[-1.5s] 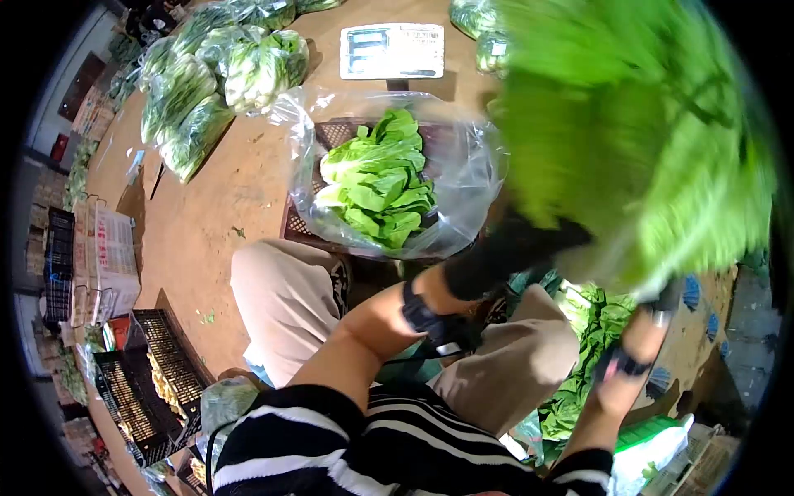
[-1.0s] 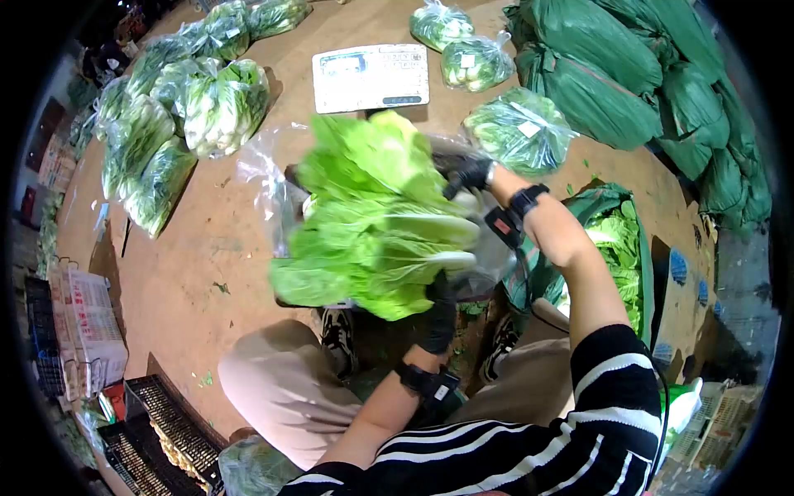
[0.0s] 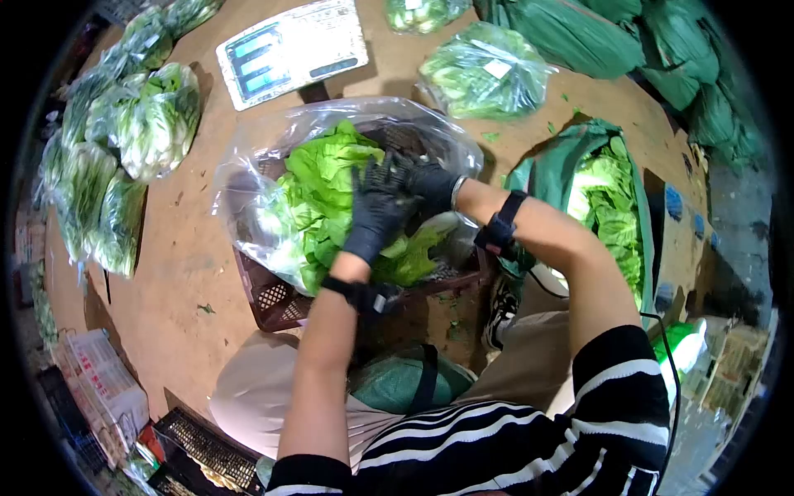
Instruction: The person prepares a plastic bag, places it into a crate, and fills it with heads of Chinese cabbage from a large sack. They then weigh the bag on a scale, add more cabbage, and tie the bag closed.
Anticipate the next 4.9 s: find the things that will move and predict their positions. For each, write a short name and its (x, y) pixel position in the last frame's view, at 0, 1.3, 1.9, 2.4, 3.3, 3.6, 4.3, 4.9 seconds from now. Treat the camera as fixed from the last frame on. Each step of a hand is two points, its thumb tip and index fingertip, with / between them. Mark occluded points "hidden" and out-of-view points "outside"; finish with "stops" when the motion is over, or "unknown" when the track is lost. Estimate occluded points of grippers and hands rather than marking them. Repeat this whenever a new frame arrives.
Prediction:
clear plastic bag: (347, 192) (385, 207) (392, 195) stops
large green woven sack: (589, 217) (589, 217) (589, 217) (580, 246) (580, 266) stops
bunch of Chinese cabbages: (370, 208) (392, 192) stops
bunch of Chinese cabbages: hidden hidden (571, 251) (571, 251) (567, 252) (561, 256) (562, 257) (581, 266)
left hand: (408, 190)/(396, 155) (183, 289)/(176, 234) (587, 211)/(586, 207) (532, 202)/(531, 200) (591, 248)/(578, 242) (586, 240)/(573, 241) (591, 247)/(581, 248) (618, 248)/(606, 255)
right hand: (417, 211)/(387, 160) (540, 210)/(529, 192) (573, 232)/(570, 229) (588, 168)/(589, 184) (550, 294)/(545, 289) (562, 294)/(548, 292) (570, 282)/(562, 275) (602, 283)/(589, 264)

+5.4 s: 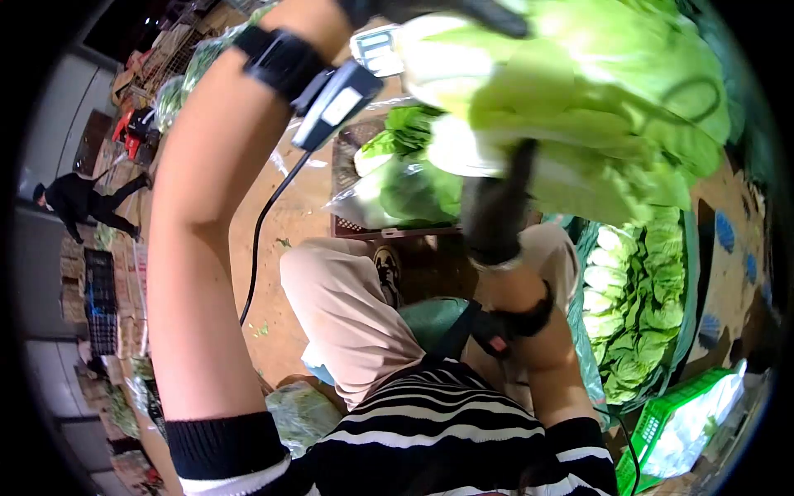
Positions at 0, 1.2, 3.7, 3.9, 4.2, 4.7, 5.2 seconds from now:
clear plastic bag: (397, 167) (397, 167) (403, 170) (456, 167) (456, 168) (484, 155) (484, 155)
large green woven sack: (627, 304) (627, 304) (627, 304) (627, 304) (627, 304) (620, 278) (605, 283)
bunch of Chinese cabbages: (558, 105) (386, 158) (386, 150) (458, 166) (436, 157) (507, 161) (507, 161)
left hand: (469, 40)/(472, 36) (382, 145)/(394, 132) (392, 163)/(409, 122) (413, 183)/(442, 158) (413, 184)/(432, 164) (638, 247)/(639, 246) (588, 270)/(592, 268)
right hand: (482, 138)/(487, 112) (335, 192)/(333, 151) (488, 164)/(490, 158) (516, 162)/(521, 166) (586, 218)/(595, 198) (682, 342)/(687, 341) (700, 328)/(702, 332)

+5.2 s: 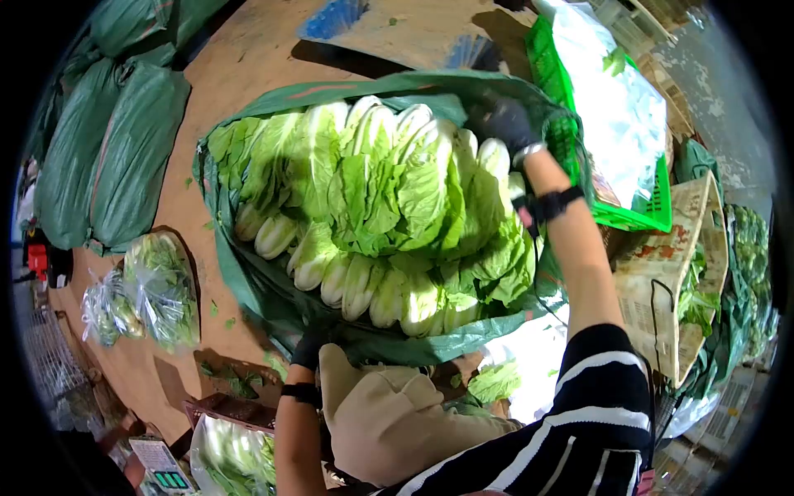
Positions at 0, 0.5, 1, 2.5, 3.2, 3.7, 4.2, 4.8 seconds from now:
bunch of Chinese cabbages: (391, 177) (397, 179) (406, 185) (402, 225) (404, 175) (361, 214) (165, 456) outside
left hand: (341, 323)/(340, 309) (385, 153)/(347, 132) (399, 155)/(385, 131) (405, 221)/(344, 165) (375, 142)/(333, 125) (313, 210)/(315, 196) unknown
right hand: (463, 109)/(471, 96) (418, 121)/(416, 103) (438, 125)/(444, 122) (409, 171)/(408, 139) (397, 112)/(408, 98) (344, 173)/(342, 155) unknown

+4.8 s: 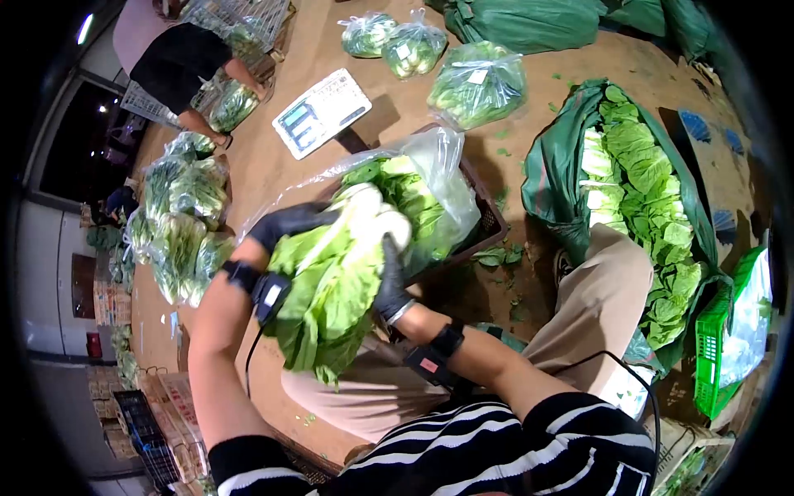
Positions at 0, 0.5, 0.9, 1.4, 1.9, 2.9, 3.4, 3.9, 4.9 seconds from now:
clear plastic bag: (391, 198) (391, 198) (371, 217) (356, 226) (360, 216) (413, 209) (403, 190) stops
bunch of Chinese cabbages: (335, 273) (423, 221) (408, 209) (406, 206) (397, 202) (422, 212) (401, 205) stops
bunch of Chinese cabbages: (671, 301) (671, 301) (671, 301) (671, 301) (671, 301) (671, 301) (671, 301) (671, 301) (655, 289)
left hand: (353, 204)/(360, 199) (436, 186)/(425, 141) (428, 225)/(427, 169) (426, 226)/(429, 190) (431, 211)/(427, 170) (401, 200)/(395, 175) (379, 258)/(390, 246) (568, 287)/(577, 280) (697, 269)/(697, 258)
right hand: (396, 228)/(367, 223) (449, 235)/(452, 225) (463, 198)/(479, 173) (430, 100)/(416, 110) (404, 126)/(395, 123) (425, 113)/(409, 104) (639, 271)/(641, 264) (654, 331)/(652, 333) (697, 283)/(695, 284)

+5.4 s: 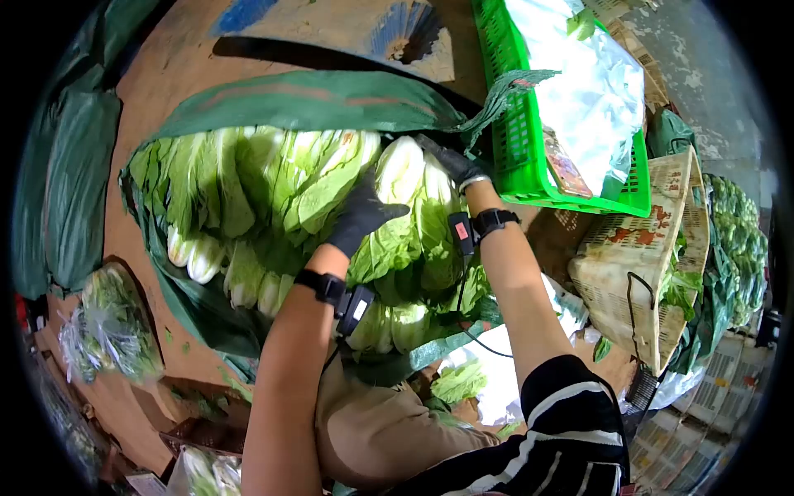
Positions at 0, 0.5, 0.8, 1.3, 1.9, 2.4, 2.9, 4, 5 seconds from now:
clear plastic bag: (206, 475) (206, 475) (206, 475) (206, 475) (206, 475) (206, 475) (206, 475) (206, 475) outside
bunch of Chinese cabbages: (409, 213) (411, 217) (403, 212) (211, 393) outside outside outside (249, 491) (247, 481)
left hand: (413, 200)/(377, 157) (395, 190)/(372, 159) (391, 202)/(367, 162) outside/(101, 397) outside outside outside outside unknown
right hand: (422, 136)/(422, 135) (444, 167)/(427, 139) (430, 166)/(418, 138) unknown

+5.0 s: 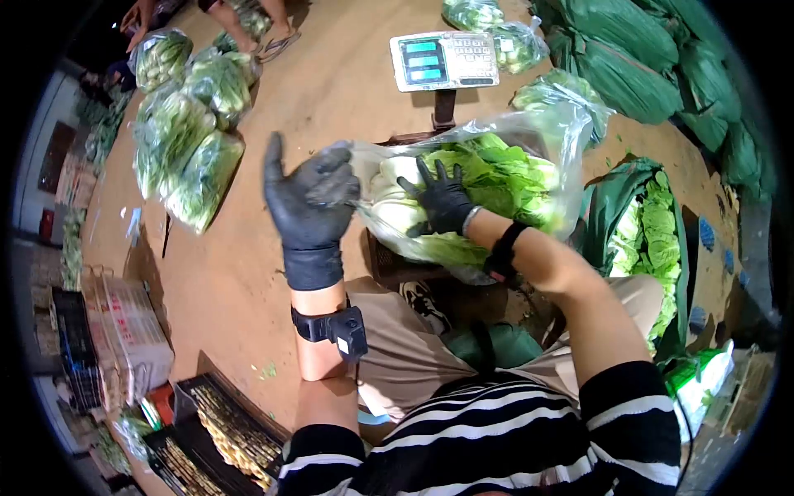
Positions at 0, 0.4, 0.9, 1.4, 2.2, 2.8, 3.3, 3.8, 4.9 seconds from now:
clear plastic bag: (465, 196) (455, 195) (451, 201) (491, 203) (443, 176) stops
bunch of Chinese cabbages: (440, 205) (438, 213) (459, 188) stops
large Chinese cabbage head: hidden hidden hidden hidden (640, 350) (640, 351) (705, 361) (602, 295) (709, 367)
Chinese cabbage head: hidden hidden hidden hidden (654, 386) (654, 386) (654, 386) (615, 387) hidden
left hand: (252, 138)/(329, 136) (281, 136)/(336, 124) (316, 178)/(346, 172) (347, 220)/(348, 204) (673, 287)/(671, 281) (689, 284)/(687, 280) (690, 352)/(699, 330) (612, 288)/(602, 276) (703, 371)/(721, 322)
right hand: (416, 233)/(403, 176) (414, 247)/(397, 196) (522, 210)/(529, 183) (549, 186)/(551, 179) (652, 355)/(650, 355) (658, 347)/(660, 354) (715, 371)/(726, 365) (644, 367)/(646, 373) unknown

